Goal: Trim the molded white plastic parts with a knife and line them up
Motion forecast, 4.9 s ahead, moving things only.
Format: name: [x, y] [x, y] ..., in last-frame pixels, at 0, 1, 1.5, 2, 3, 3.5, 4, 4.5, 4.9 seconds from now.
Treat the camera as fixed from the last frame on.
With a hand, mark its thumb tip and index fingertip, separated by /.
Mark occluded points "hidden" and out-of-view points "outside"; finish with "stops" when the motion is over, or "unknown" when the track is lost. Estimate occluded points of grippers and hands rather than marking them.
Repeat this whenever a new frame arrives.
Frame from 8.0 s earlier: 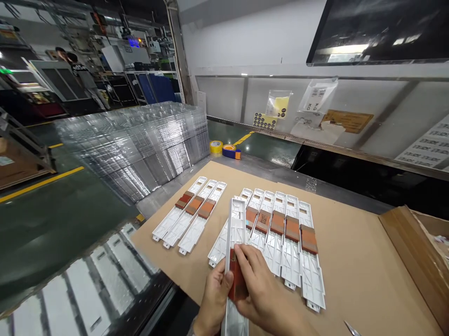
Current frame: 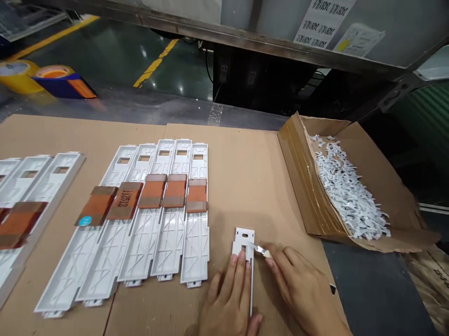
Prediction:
white slotted plastic strip: [242, 280] [242, 278] [242, 277] [242, 275] [242, 275] [244, 294] [241, 300] [238, 295] [240, 294]
utility knife: [284, 261] [274, 255] [275, 248] [280, 233] [272, 202] [362, 308] outside [291, 291] [286, 284]
left hand: [252, 300]/[251, 264] [255, 304]/[250, 267] [256, 301]/[250, 267] [259, 299]/[251, 267] [265, 305]/[250, 266] [255, 324]/[256, 311] outside/[244, 306] outside/[250, 283] [252, 330]/[250, 285]
right hand: [273, 259]/[264, 246] [265, 253]/[263, 251] [264, 244]/[268, 252] [263, 238]/[268, 241] [259, 218]/[266, 224] [339, 300]/[325, 281] outside/[379, 323] [275, 280]/[269, 266] [270, 277]/[265, 263]

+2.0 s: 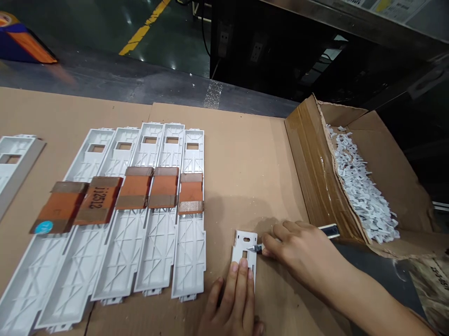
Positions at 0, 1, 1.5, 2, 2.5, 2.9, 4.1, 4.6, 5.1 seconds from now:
white slotted plastic strip: [243, 283] [243, 283] [245, 308] [241, 311] [238, 303] [240, 300] [241, 298] [242, 294] [242, 293]
utility knife: [289, 240] [284, 206] [385, 331] outside [303, 311] [295, 298] [298, 253] [264, 224] [260, 220]
left hand: [263, 312]/[253, 273] [269, 320]/[252, 273] outside/[260, 326] outside/[246, 320] outside/[252, 292] outside/[252, 292] [250, 330]/[251, 293] [242, 327]/[250, 293] [246, 327]/[251, 294]
right hand: [268, 242]/[273, 246] [266, 222]/[275, 231] [355, 317]/[338, 292] outside [283, 295]/[274, 274] [275, 287]/[269, 269] [277, 258]/[277, 261] [261, 234]/[266, 247] [262, 240]/[269, 254]

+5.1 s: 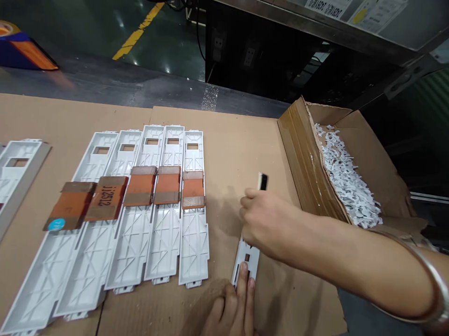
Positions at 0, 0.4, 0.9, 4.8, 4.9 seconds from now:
white slotted plastic strip: [243, 280] [242, 287] [248, 330] hidden hidden
utility knife: [257, 210] [302, 240] [307, 261] stops
left hand: [247, 310]/[251, 280] [243, 311]/[251, 278] outside/[260, 330] unknown
right hand: [260, 228]/[266, 239] [286, 234]/[281, 227] [297, 334]/[289, 324] unknown

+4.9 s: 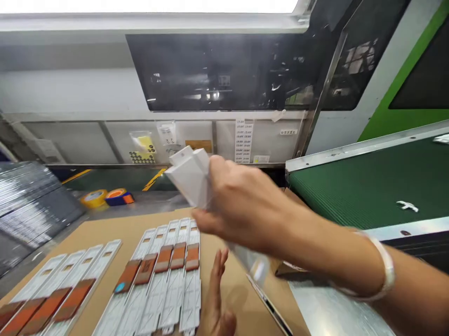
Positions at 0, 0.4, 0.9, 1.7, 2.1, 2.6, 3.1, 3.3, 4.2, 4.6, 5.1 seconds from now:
utility knife: [270, 306] outside outside outside outside outside outside outside outside outside outside
long white ribbed plastic part: [214, 210] [107, 313] outside outside outside outside outside outside outside outside outside
left hand: [226, 305]/[223, 272] outside/[138, 313] outside outside outside outside outside outside outside outside outside
right hand: [197, 203]/[212, 177] [242, 269]/[246, 263] outside outside outside outside outside outside outside outside outside

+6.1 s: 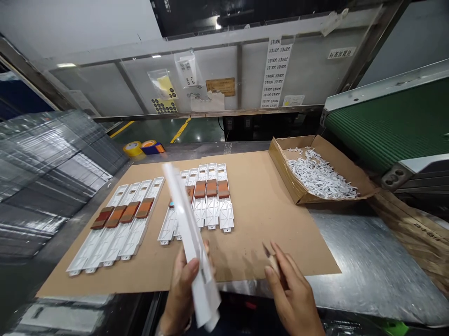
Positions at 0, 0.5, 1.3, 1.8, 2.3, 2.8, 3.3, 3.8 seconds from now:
utility knife: [275, 266] [286, 268] [248, 311] [248, 303] [247, 302] [248, 302] [249, 304] [250, 319]
long white ribbed plastic part: [192, 245] [166, 272] [190, 230] [192, 230] [194, 230] stops
right hand: [269, 267]/[270, 241] [263, 268]/[265, 271] [250, 316]/[238, 312] [240, 295]/[245, 315] [237, 295]/[245, 316] [239, 296]/[244, 318] [238, 296]/[244, 317] [235, 307]/[243, 327]

